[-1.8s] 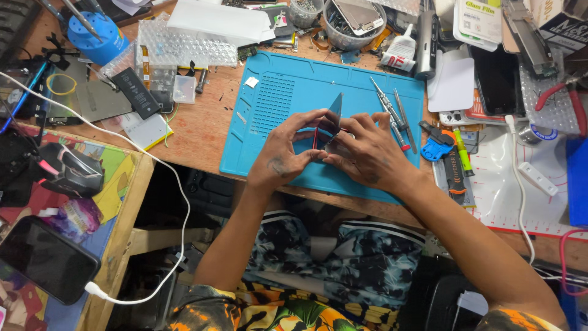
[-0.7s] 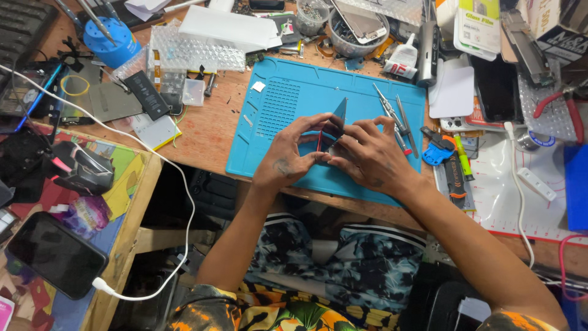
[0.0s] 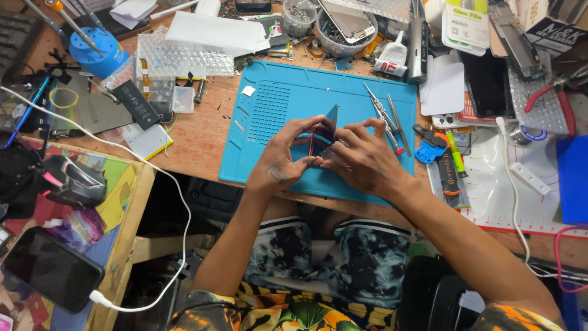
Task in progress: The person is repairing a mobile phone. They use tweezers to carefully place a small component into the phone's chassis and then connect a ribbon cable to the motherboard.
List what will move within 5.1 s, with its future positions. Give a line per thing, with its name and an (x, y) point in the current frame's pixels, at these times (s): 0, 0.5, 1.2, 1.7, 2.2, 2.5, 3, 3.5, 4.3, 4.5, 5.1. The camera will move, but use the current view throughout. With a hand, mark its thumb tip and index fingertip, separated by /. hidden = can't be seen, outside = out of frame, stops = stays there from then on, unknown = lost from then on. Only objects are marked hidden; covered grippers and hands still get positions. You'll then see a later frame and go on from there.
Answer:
red phone with hinged-open screen: (325, 144) (326, 146) (330, 147) (330, 145) (333, 150) stops
left hand: (324, 161)/(324, 115) (325, 162)/(326, 115) (326, 162)/(325, 118) (330, 164)/(326, 120) (328, 171)/(328, 126) (329, 171)/(323, 127) (325, 173)/(319, 127) stops
right hand: (326, 166)/(331, 150) (327, 170)/(329, 154) (329, 182)/(331, 152) (326, 182)/(331, 159) (330, 180)/(335, 146) (332, 180)/(331, 139) (334, 182)/(338, 143) (350, 144)/(347, 121) (256, 91)/(264, 80) (258, 98)/(263, 83) (259, 88)/(259, 79)

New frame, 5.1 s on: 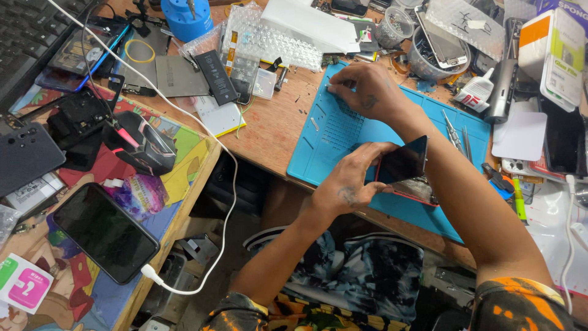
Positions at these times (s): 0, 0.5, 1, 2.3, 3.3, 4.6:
small silver metal shield plate: (331, 87) (374, 119) (419, 154) hidden hidden hidden
right hand: (332, 90)/(334, 81) (370, 80)/(371, 81) (423, 155)/(427, 149) (324, 123)/(319, 113) (382, 123)/(380, 112) (349, 104)/(345, 97)

